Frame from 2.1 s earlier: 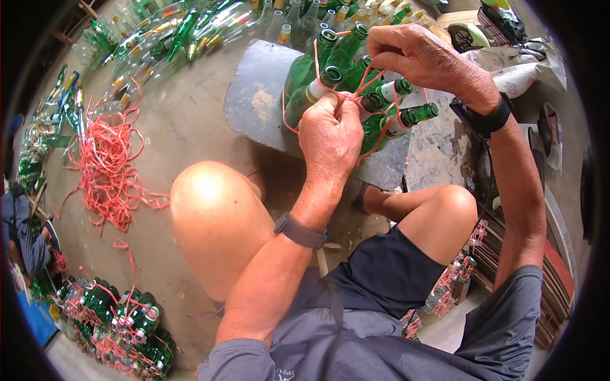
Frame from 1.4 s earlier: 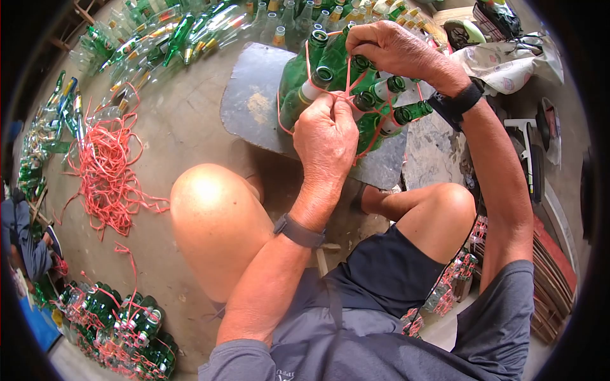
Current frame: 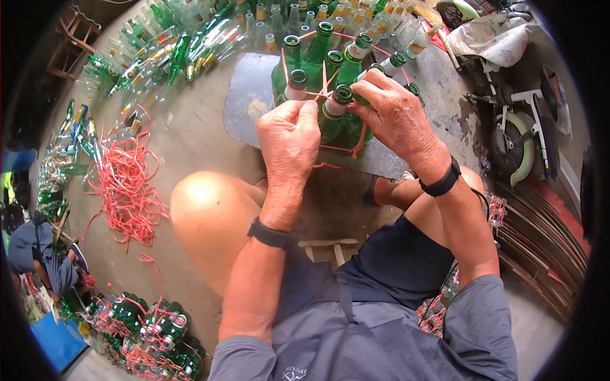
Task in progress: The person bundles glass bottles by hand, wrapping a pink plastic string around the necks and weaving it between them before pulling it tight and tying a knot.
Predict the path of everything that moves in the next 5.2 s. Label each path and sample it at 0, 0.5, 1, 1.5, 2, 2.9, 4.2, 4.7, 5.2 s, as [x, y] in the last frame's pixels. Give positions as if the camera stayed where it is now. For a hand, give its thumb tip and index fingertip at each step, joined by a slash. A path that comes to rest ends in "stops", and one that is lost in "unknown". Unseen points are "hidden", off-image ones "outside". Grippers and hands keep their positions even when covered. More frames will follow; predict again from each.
pink plastic string: [324, 94] [323, 94] [323, 90] [320, 88] [317, 88] [359, 100] [351, 101] [349, 102] [354, 104]
left hand: [312, 102]/[314, 110] [310, 101]/[311, 105] [311, 89]/[301, 95] [303, 74]/[299, 66] [305, 68]/[296, 68] [349, 98]/[341, 106] [332, 94]/[319, 91] [323, 104]/[317, 107] [326, 105]/[331, 104]
right hand: [352, 105]/[359, 94] [338, 108]/[361, 102] [339, 110]/[356, 106] [350, 110]/[355, 98] [374, 115]/[379, 96] [388, 80]/[391, 76] [394, 85]/[387, 75] [388, 86]/[389, 75] [390, 87]/[389, 75]

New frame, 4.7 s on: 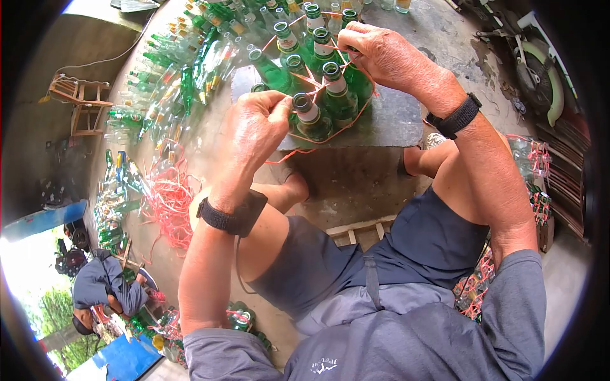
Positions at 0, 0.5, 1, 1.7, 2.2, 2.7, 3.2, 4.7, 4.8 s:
pink plastic string: [315, 89] [315, 90] [317, 90] [321, 109] [315, 110] [308, 109] stops
left hand: [288, 101]/[288, 104] [287, 103]/[294, 98] [282, 113]/[286, 106] [315, 116]/[316, 107] [308, 122]/[311, 121] [307, 109]/[312, 122] [307, 112]/[311, 126] stops
right hand: [350, 56]/[344, 45] [353, 56]/[344, 46] [354, 58]/[341, 47] [345, 41]/[329, 33] [323, 82]/[309, 84] [321, 107]/[317, 107] [325, 101]/[314, 110] [324, 85]/[319, 84] [329, 77]/[321, 78]

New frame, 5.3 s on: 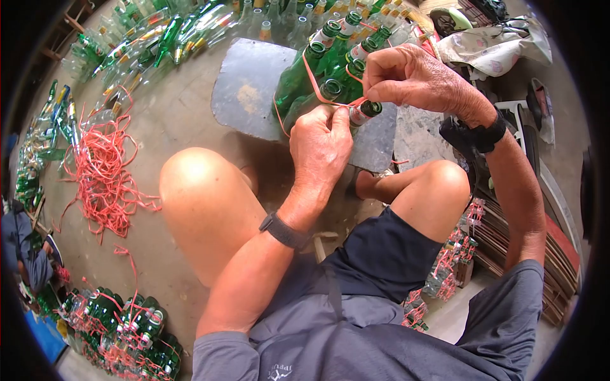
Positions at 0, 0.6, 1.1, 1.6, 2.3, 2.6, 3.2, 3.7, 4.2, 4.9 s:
bundle of green glass bottles: [335, 78] [335, 78] [335, 78] [335, 78] [335, 78] [335, 78] [335, 78] [335, 78] [343, 81] [348, 78]
left hand: [345, 109]/[345, 118] [347, 108]/[349, 120] [349, 106]/[350, 121] [347, 104]/[348, 116] [347, 109]/[348, 116] [347, 110]/[350, 116] [347, 112]/[348, 122] [331, 121]/[330, 137] [333, 117]/[337, 128] [326, 114]/[318, 125]
right hand: [373, 97]/[391, 93] [372, 66]/[381, 59] [361, 60]/[365, 53] [357, 55]/[362, 51] [353, 56]/[358, 51] [355, 53]/[357, 55] [337, 57]/[342, 60] [341, 61]/[342, 62] [356, 104]/[359, 59] [353, 96]/[358, 64]

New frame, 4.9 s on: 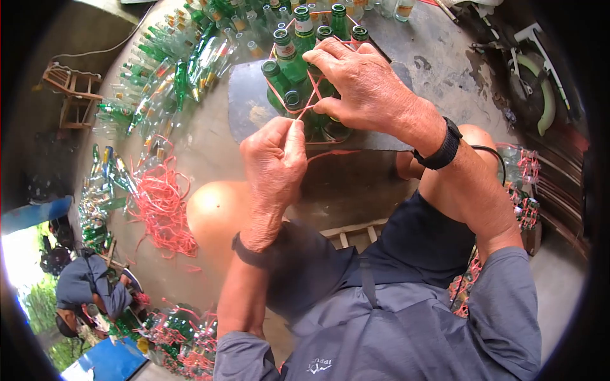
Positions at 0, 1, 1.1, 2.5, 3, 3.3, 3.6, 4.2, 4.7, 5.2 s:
pink plastic string: [308, 106] [307, 101] [306, 101] [339, 110] [336, 111] [336, 111] [334, 111] [328, 109] [333, 106] [334, 106]
left hand: [298, 123]/[296, 135] [285, 91]/[283, 96] [284, 91]/[281, 96] [329, 115]/[329, 108] [328, 117]/[329, 113] [328, 116]/[329, 118] [329, 112]/[331, 118] [326, 109]/[333, 127] [333, 112]/[340, 129] [334, 110]/[340, 129]
right hand: [322, 94]/[313, 61] [326, 94]/[320, 73] [328, 95]/[323, 74] [377, 79]/[367, 63] [387, 75]/[366, 60] [362, 76]/[345, 73] [347, 103]/[339, 106] [348, 106]/[349, 104] [349, 101]/[348, 94] [344, 98]/[351, 88]

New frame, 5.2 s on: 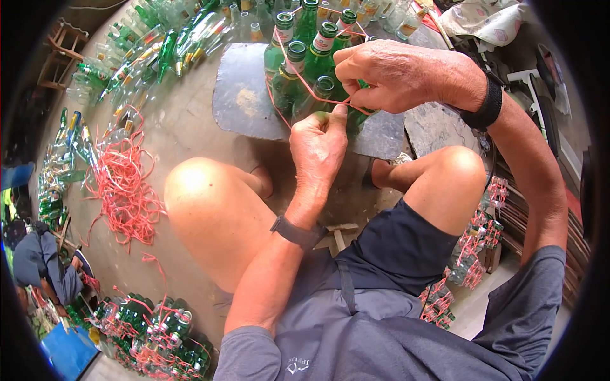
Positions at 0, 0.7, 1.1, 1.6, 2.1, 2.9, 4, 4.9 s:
left hand: [341, 106]/[340, 127] [343, 104]/[344, 120] [344, 107]/[344, 123] [343, 108]/[343, 121] [341, 115]/[343, 127] [320, 131]/[328, 148] [332, 108]/[340, 117] [330, 113]/[338, 113]
right hand: [359, 96]/[369, 88] [368, 90]/[382, 77] [378, 65]/[391, 54] [356, 48]/[359, 44] [346, 53]/[347, 49] [359, 43]/[354, 40] [339, 153]/[342, 145] [360, 100]/[367, 77]

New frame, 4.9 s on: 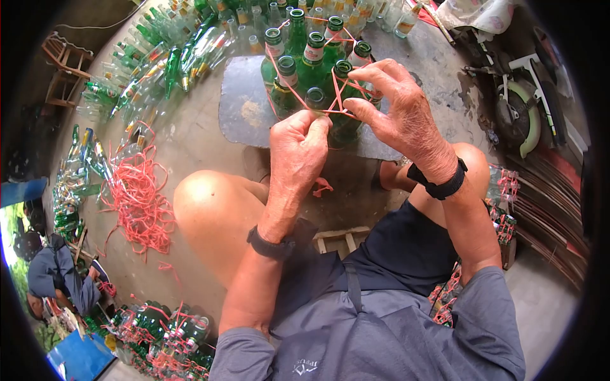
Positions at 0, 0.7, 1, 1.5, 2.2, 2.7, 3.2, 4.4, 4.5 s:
left hand: [324, 120]/[333, 120] [320, 123]/[324, 125] [320, 119]/[321, 123] [320, 100]/[318, 99] [310, 78]/[303, 74] [298, 86]/[292, 86] [326, 102]/[325, 104] [330, 114]/[330, 115] [331, 111]/[330, 115]
right hand: [350, 105]/[355, 82] [345, 108]/[346, 71] [344, 107]/[348, 68] [344, 106]/[348, 75] [346, 105]/[348, 73] [354, 112]/[371, 79] [380, 94]/[380, 76] [384, 87]/[375, 69] [374, 88]/[359, 78]

